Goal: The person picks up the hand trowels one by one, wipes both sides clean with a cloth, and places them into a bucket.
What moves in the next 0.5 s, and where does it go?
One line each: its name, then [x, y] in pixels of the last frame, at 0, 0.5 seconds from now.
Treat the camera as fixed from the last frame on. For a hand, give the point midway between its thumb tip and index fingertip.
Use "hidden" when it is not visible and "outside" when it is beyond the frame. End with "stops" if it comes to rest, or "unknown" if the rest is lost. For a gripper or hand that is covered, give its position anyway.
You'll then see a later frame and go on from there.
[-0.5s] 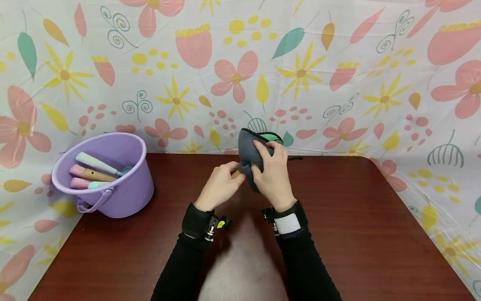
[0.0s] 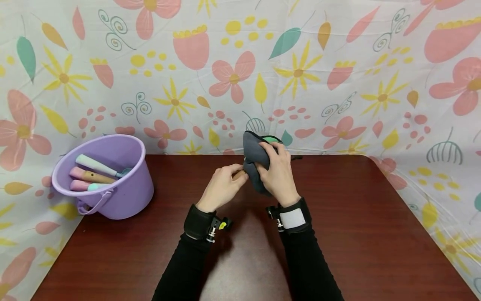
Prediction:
light green trowel with wooden handle: [241, 171] [255, 167]
dark gray cloth: [259, 159] [279, 158]
right hand: [265, 153] [288, 149]

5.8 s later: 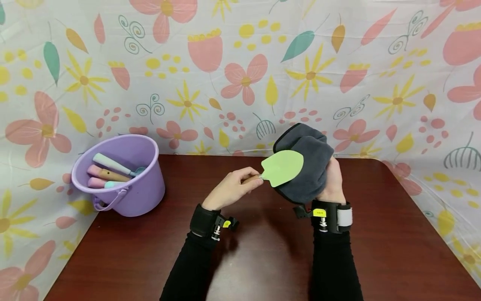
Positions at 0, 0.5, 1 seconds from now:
light green trowel with wooden handle: [274, 171] [260, 174] [210, 164]
left hand: [269, 181] [254, 181] [211, 171]

